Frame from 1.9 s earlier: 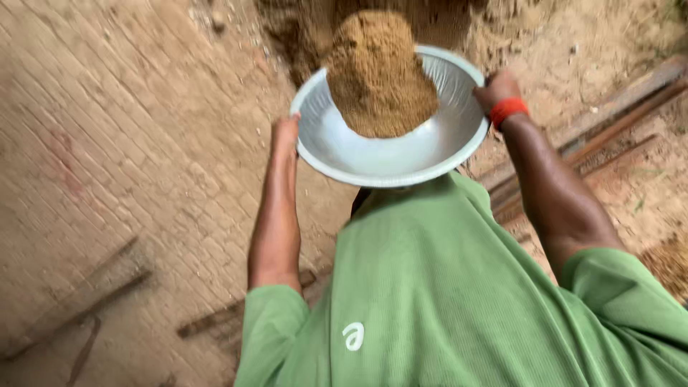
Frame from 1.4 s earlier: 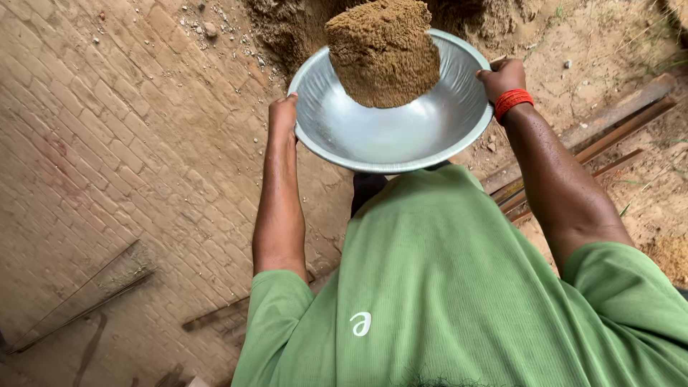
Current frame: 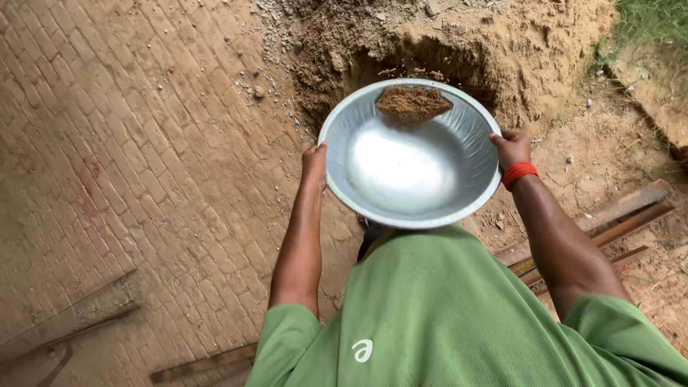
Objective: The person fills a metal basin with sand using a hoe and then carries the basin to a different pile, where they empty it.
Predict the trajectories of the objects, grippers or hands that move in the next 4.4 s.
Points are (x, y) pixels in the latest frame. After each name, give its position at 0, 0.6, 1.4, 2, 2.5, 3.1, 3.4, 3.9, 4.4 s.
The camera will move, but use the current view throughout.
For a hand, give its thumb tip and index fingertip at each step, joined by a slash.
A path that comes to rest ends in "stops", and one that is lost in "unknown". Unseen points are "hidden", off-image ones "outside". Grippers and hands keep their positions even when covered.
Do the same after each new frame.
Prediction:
round metal basin: (410, 154) (368, 172) (261, 300) (322, 224) (358, 251) (545, 233) (619, 280) outside outside
left hand: (323, 144)/(330, 146) (310, 196)/(310, 191) (250, 295)/(256, 294) (296, 241)/(302, 240) (348, 236)/(352, 241) (539, 249)/(526, 241) (616, 298)/(613, 286) outside outside
right hand: (491, 133)/(491, 131) (459, 162)/(462, 155) (464, 327)/(470, 322) outside/(487, 385) outside outside outside outside outside

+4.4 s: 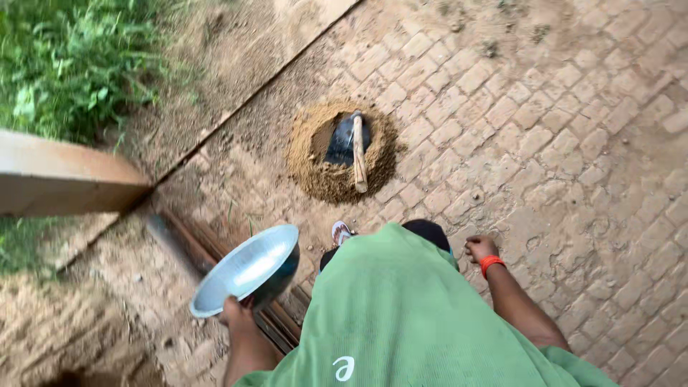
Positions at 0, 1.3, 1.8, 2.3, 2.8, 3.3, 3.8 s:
round metal basin: (247, 271) (335, 257) (328, 240) (319, 238) stops
wooden-handled hoe: (354, 145) (354, 145) (354, 145) (361, 154) (353, 166) (362, 156) (343, 159)
left hand: (234, 294)/(227, 299) (349, 280)/(345, 284) (350, 260)/(350, 264) (346, 232)/(345, 234) (384, 238)/(367, 237) (401, 230)/(392, 233) (387, 192)/(369, 195)
right hand: (462, 240)/(461, 236) (444, 222)/(441, 223) (427, 210)/(426, 212) (359, 137)/(359, 146) (365, 170)/(364, 172) (366, 163)/(366, 162) (347, 146)/(349, 147)

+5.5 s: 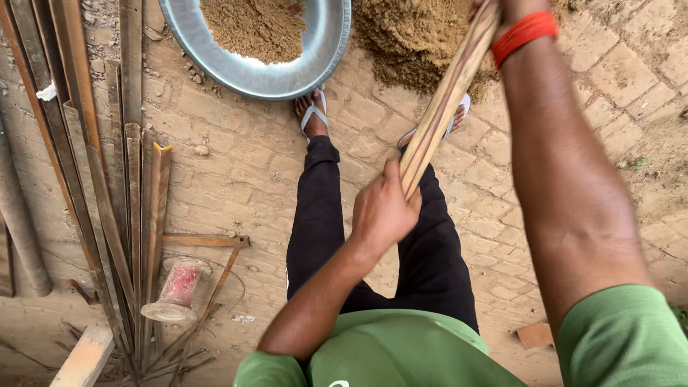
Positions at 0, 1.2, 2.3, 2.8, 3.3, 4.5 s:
wooden-handled hoe: (462, 70) (390, 102) (450, 111) (350, 111) (556, 104) (350, 136)
left hand: (414, 190)/(395, 163) (242, 254)/(234, 231) (331, 256)/(320, 227) (156, 275)/(140, 266) (402, 210)/(397, 193) (117, 251)/(88, 253)
right hand: outside (334, 128)/(334, 127) (438, 89)/(437, 92) (259, 152)/(262, 152) (551, 84)/(547, 93) (286, 144)/(286, 148)

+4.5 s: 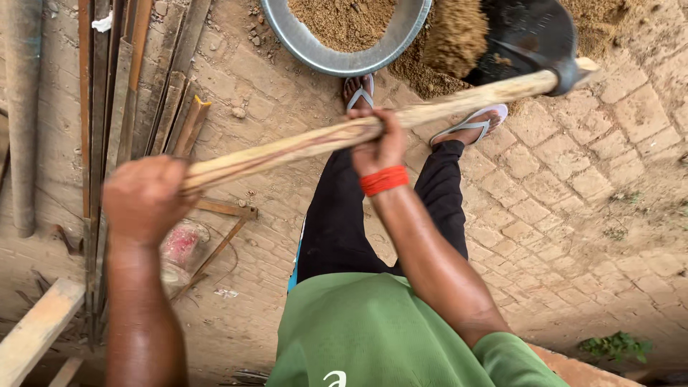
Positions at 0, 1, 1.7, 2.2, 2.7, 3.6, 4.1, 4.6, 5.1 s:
round metal basin: (344, 22) (344, 22) (344, 5) (298, 34) outside hidden hidden hidden hidden
wooden-handled hoe: (414, 115) (570, 82) (537, 23) stops
left hand: (208, 176)/(185, 173) (414, 172)/(416, 144) outside (227, 58)/(222, 45) outside unknown
right hand: (376, 105)/(375, 109) (562, 107)/(536, 102) (406, 65)/(421, 58) (405, 81)/(414, 77) (270, 87)/(293, 84) unknown

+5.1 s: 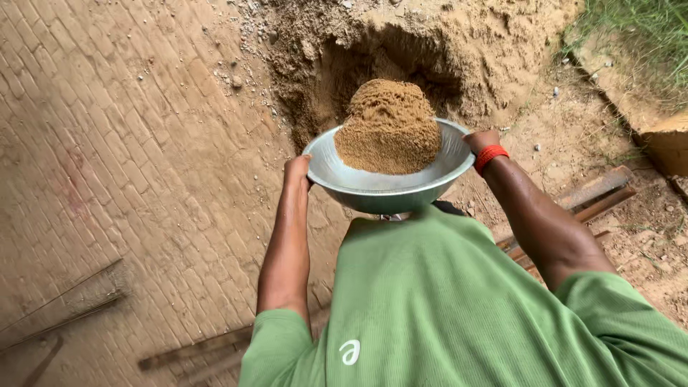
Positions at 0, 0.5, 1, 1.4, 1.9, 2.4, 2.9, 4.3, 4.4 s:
round metal basin: (389, 161) (386, 127) (380, 121) (347, 104) (326, 141) (319, 176) (333, 214) (573, 339) (573, 363)
left hand: (308, 146)/(311, 153) (302, 116)/(309, 125) (298, 119)/(302, 123) (275, 102)/(280, 101) (255, 120)/(262, 124) (264, 154)/(267, 144) (296, 186)/(291, 181) (552, 293)/(544, 284) (555, 314)/(544, 304)
right hand: (466, 132)/(465, 133) (464, 97)/(464, 102) (460, 98)/(462, 99) (442, 104)/(440, 104) (421, 151)/(427, 146) (410, 188)/(414, 186) (445, 370)/(445, 366) outside outside

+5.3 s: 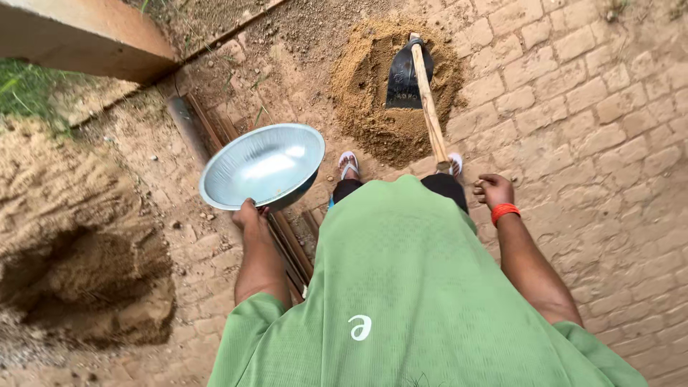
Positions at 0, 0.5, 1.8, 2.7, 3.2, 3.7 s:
round metal basin: (262, 168) (346, 202) (341, 184) (339, 176) stops
wooden-handled hoe: (423, 88) (423, 88) (447, 132) (440, 138) (447, 129) (424, 118)
left hand: (251, 200)/(248, 202) (334, 232)/(326, 231) (351, 210)/(349, 212) (453, 214)/(448, 215) (464, 214)/(456, 213) (439, 165)/(426, 165)
right hand: (480, 178)/(475, 172) (464, 135)/(461, 135) (432, 183)/(438, 161) (419, 160)/(427, 145) (421, 141)/(421, 140) (390, 104)/(392, 104)

